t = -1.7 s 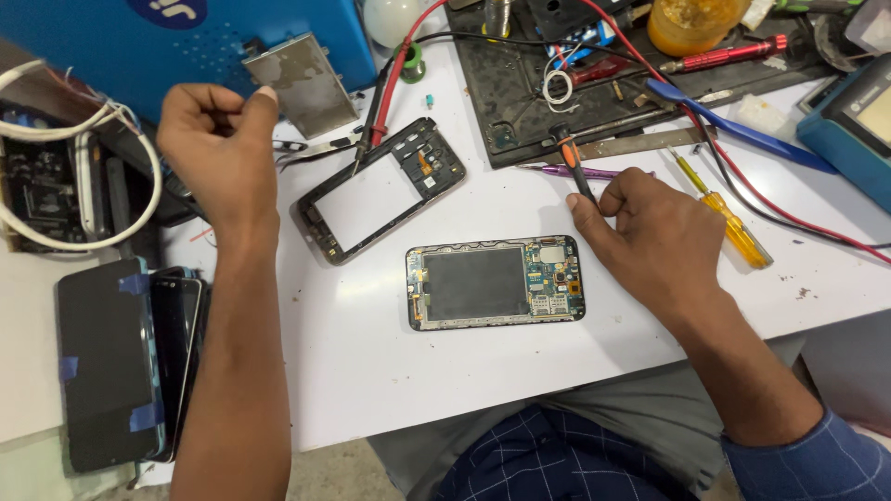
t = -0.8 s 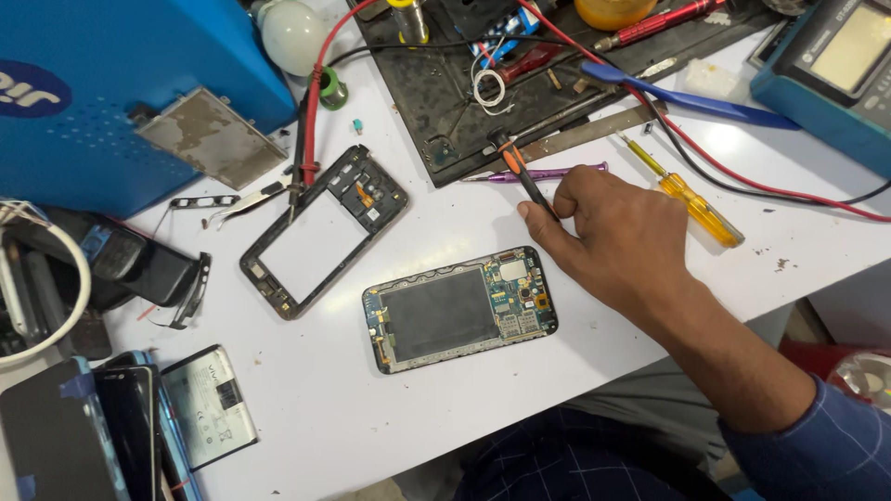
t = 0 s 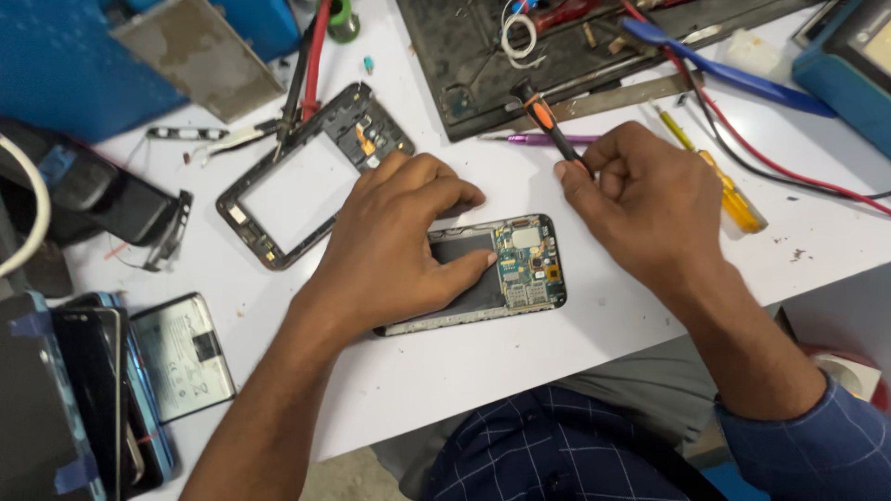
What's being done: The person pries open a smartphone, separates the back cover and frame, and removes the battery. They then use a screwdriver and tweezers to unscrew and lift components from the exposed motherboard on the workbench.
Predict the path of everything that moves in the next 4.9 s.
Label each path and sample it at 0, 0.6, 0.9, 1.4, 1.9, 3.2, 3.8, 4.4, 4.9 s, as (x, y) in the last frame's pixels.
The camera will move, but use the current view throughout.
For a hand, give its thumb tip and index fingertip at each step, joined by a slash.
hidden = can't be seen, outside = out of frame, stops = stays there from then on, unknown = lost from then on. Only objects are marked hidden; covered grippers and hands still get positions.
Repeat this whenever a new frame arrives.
opened smartphone with exposed motherboard: (471, 276) (471, 274) (472, 273) (472, 272) (471, 270) (435, 269) stops
black and orange screwdriver: (557, 136) (516, 175) (512, 178) (512, 177) (518, 176) (533, 182) stops
curved metal tweezers: (237, 141) (237, 141) (237, 141) (237, 141) (237, 141) (237, 141) (237, 141) (247, 131) (174, 176)
left hand: (480, 259)/(471, 208) (486, 264)/(480, 224) (489, 264)/(481, 225) (492, 264)/(494, 253) (494, 274)/(492, 251) (396, 201)/(382, 194) (193, 145)/(185, 133) (242, 151)/(229, 127) (161, 187)/(157, 171)
right hand: (565, 168)/(595, 167) (534, 228)/(536, 202) (523, 230)/(531, 203) (525, 226)/(531, 205) (546, 207)/(556, 181) (580, 196)/(594, 187) (597, 195)/(614, 202) (594, 196)/(611, 203) (593, 196)/(607, 196)

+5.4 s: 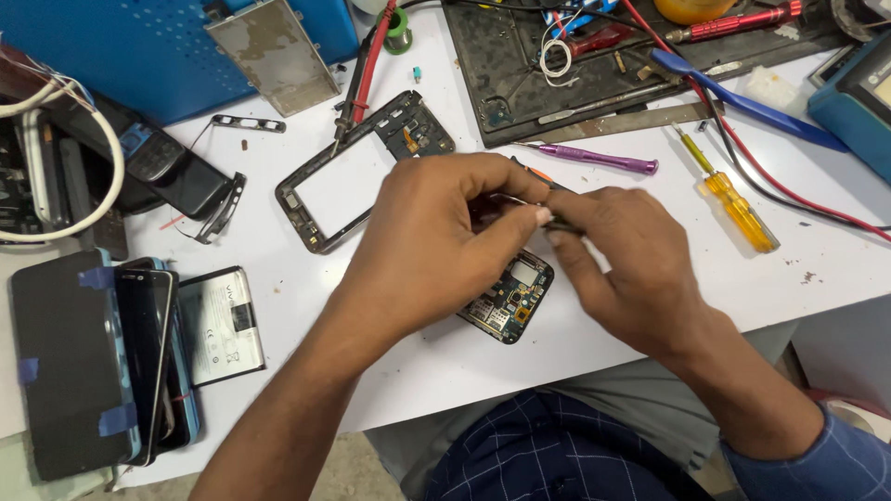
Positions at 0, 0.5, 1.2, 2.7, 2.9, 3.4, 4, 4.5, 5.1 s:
opened smartphone with exposed motherboard: (462, 267) (455, 222) (444, 219) (442, 224) (442, 227) (441, 224) stops
curved metal tweezers: (536, 220) (612, 238) (600, 245) (594, 240) (599, 254) (578, 243) (579, 239) (572, 238) (567, 237)
black phone frame: (365, 171) (360, 166) (359, 163) (361, 166) (360, 169) (345, 172) stops
left hand: (538, 221)/(534, 188) (487, 303)/(508, 199) (492, 296)/(498, 187) (477, 308)/(496, 202) (490, 305)/(494, 197) (512, 298)/(487, 185) (515, 277)/(488, 182) (522, 284)/(489, 179) (521, 287)/(489, 178)
right hand: (553, 235)/(553, 195) (611, 247)/(613, 220) (587, 252)/(594, 231) (589, 244)/(593, 232) (600, 258)/(601, 259) (587, 248)/(576, 257) (590, 247)/(580, 256) (580, 247)/(575, 257) (567, 243)/(568, 254)

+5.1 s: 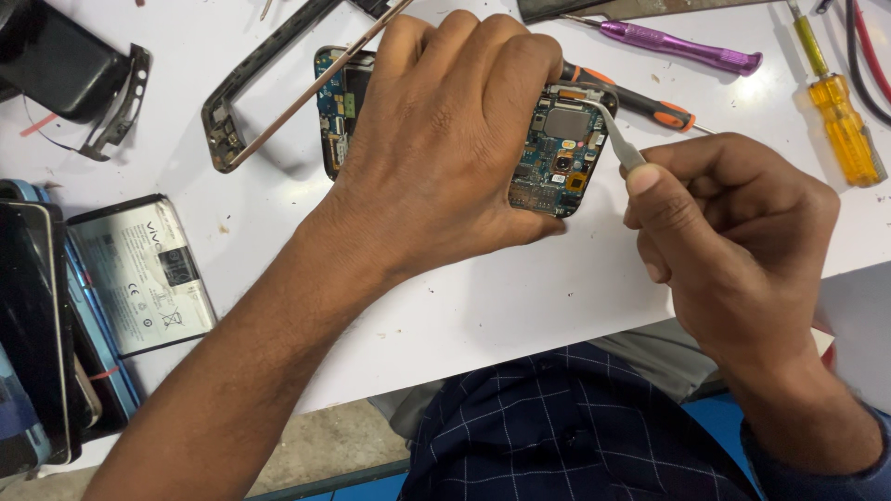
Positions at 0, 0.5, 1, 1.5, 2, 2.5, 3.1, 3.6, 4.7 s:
curved metal tweezers: (635, 161) (636, 158) (636, 157) (635, 157) (635, 155) (635, 155) (636, 153) (667, 145) (678, 147)
black phone frame: (310, 57) (311, 58) (312, 59) (311, 57) (311, 59) (311, 61) (317, 62) (319, 64) (354, 32)
left hand: (563, 226)/(553, 67) (567, 222)/(554, 67) (565, 217)/(553, 68) (572, 226)/(557, 67) (571, 231)/(556, 72) (569, 220)/(551, 74) (569, 231)/(554, 88) (556, 239)/(537, 82) (389, 58)/(369, 56)
right hand: (648, 171)/(639, 185) (653, 168)/(642, 187) (645, 166)/(649, 172) (651, 167)/(642, 182) (652, 168)/(644, 187) (645, 167)/(645, 172) (657, 160)/(647, 182) (684, 155)/(676, 167) (674, 155)/(688, 162)

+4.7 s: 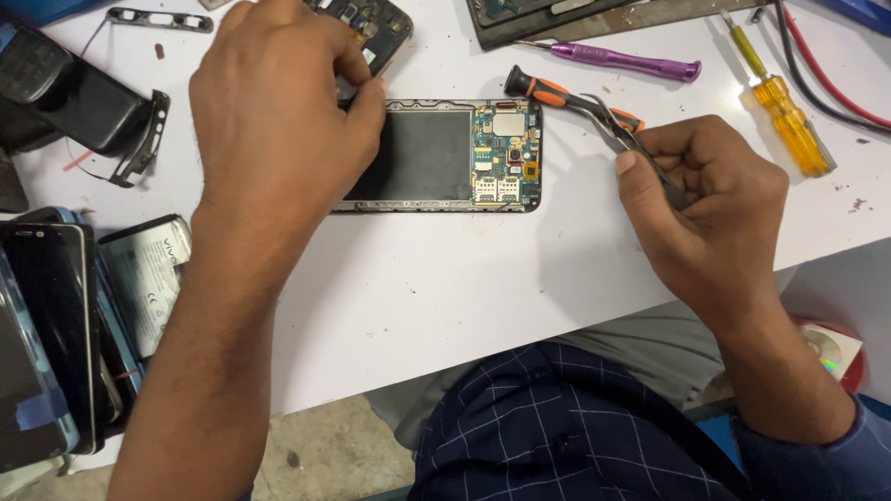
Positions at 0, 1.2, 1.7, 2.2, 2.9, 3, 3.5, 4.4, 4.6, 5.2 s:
opened smartphone with exposed motherboard: (432, 156) (432, 156) (432, 156) (432, 156) (437, 161) (438, 160) (438, 161) (436, 161) (444, 159) (459, 163)
curved metal tweezers: (631, 146) (629, 144) (629, 146) (629, 148) (622, 154) (623, 158) (606, 149) stops
black phone frame: (327, 63) outside outside (141, 8) stops
left hand: (361, 83)/(342, 82) outside unknown
right hand: (628, 154)/(644, 160) (624, 155)/(640, 153) (623, 155)/(639, 152) (623, 157)/(640, 155) (621, 165)/(639, 155) (616, 166)/(633, 153) (579, 198)/(575, 175) (573, 193)/(584, 191) (612, 168)/(635, 173) (565, 150)/(576, 117)

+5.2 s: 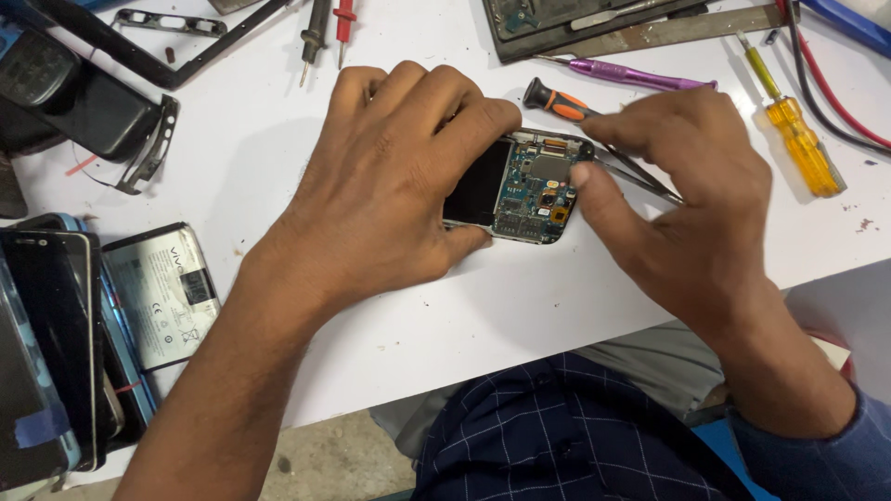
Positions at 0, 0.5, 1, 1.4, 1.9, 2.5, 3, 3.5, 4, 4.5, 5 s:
opened smartphone with exposed motherboard: (476, 178) (476, 180) (474, 178) (471, 178) (475, 174) (475, 175) (473, 175) (472, 178) (471, 177) (467, 173) (443, 199)
curved metal tweezers: (633, 171) (633, 171) (633, 171) (633, 171) (633, 171) (633, 171) (633, 171) (633, 171) (633, 171) (633, 171) (660, 156)
left hand: (488, 226)/(511, 122) (482, 222)/(518, 124) (484, 230)/(503, 116) (484, 231)/(501, 120) (483, 234)/(500, 115) (486, 238)/(493, 116) (486, 243)/(490, 119) (488, 238)/(486, 125) (491, 244)/(478, 128) (471, 233)/(483, 119) (422, 249)/(472, 156)
right hand: (587, 170)/(600, 138) (566, 140)/(572, 132) (609, 157)/(620, 140) (591, 175)/(592, 148) (539, 161)/(538, 139) (546, 158)/(551, 141) (544, 156)/(539, 138) (531, 139)/(541, 106) (522, 142)/(530, 110) (556, 135)/(554, 83) (581, 186)/(577, 149)

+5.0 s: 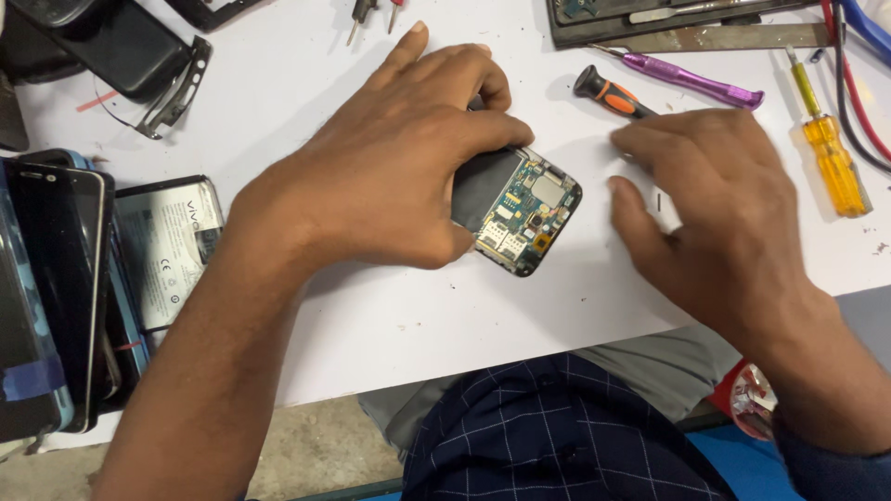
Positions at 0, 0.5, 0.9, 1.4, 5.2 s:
opened smartphone with exposed motherboard: (476, 185) (472, 173) (476, 185) (472, 168) (463, 154)
curved metal tweezers: (704, 159) (728, 153) (746, 165) (627, 173) (604, 119)
left hand: (454, 234)/(517, 142) (442, 115)/(385, 54) (456, 81)/(441, 68) (545, 126)/(517, 51) (507, 67)/outside
right hand: (625, 184)/(630, 145) (717, 174)/(720, 162) (726, 176)/(750, 152) (632, 194)/(624, 160) (595, 130)/(601, 103)

